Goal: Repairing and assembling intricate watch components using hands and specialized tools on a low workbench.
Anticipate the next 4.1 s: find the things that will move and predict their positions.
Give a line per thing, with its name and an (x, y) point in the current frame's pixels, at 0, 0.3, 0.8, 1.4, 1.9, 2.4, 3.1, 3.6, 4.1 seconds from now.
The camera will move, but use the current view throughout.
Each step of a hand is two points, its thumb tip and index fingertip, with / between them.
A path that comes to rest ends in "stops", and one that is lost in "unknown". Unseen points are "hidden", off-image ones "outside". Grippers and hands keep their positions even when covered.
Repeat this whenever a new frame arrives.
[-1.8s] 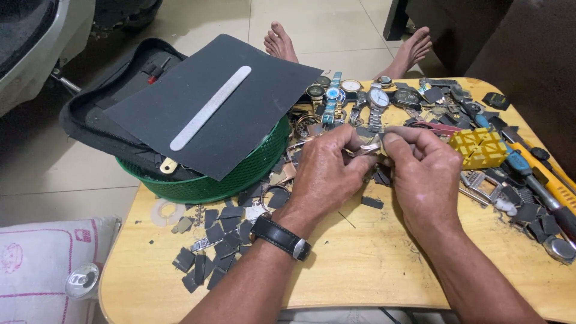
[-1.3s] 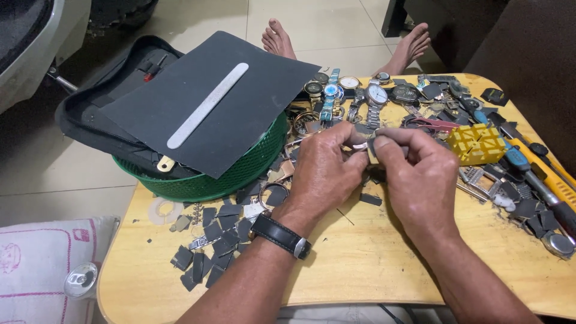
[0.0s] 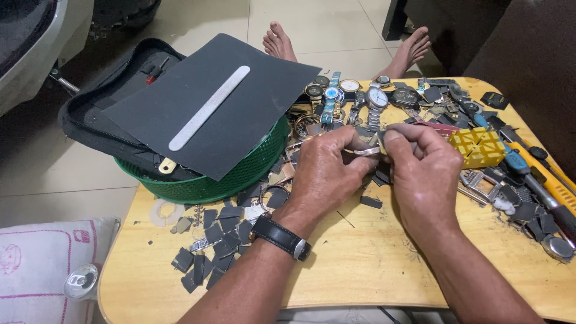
small folded sandpaper piece: (382, 142) (382, 141) (384, 141) (385, 142) (381, 147) (382, 145) (370, 151) (370, 151) (365, 150)
left hand: (365, 163)/(368, 152) (367, 162)/(370, 151) (368, 161)/(369, 150) (370, 162)/(370, 151) (367, 162)/(370, 152) (368, 163)/(372, 153) (361, 160)/(367, 148) (360, 158)/(365, 146) (359, 156)/(356, 132)
right hand: (393, 137)/(391, 127) (397, 137)/(393, 128) (394, 135)/(394, 127) (393, 134)/(396, 125) (389, 140)/(390, 131) (390, 138)/(390, 129) (377, 147)/(378, 137) (378, 142)/(381, 133) (374, 143)/(377, 134)

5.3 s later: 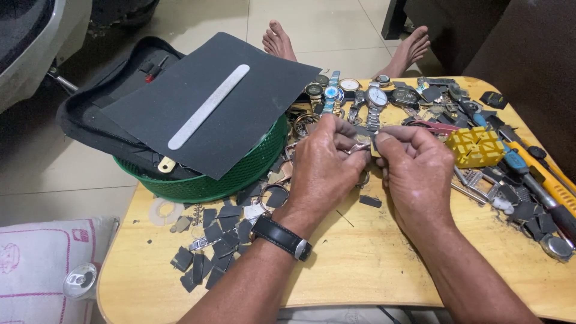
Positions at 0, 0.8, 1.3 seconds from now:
left hand: (360, 152)/(353, 131) (360, 160)/(362, 148) (359, 159)/(359, 155)

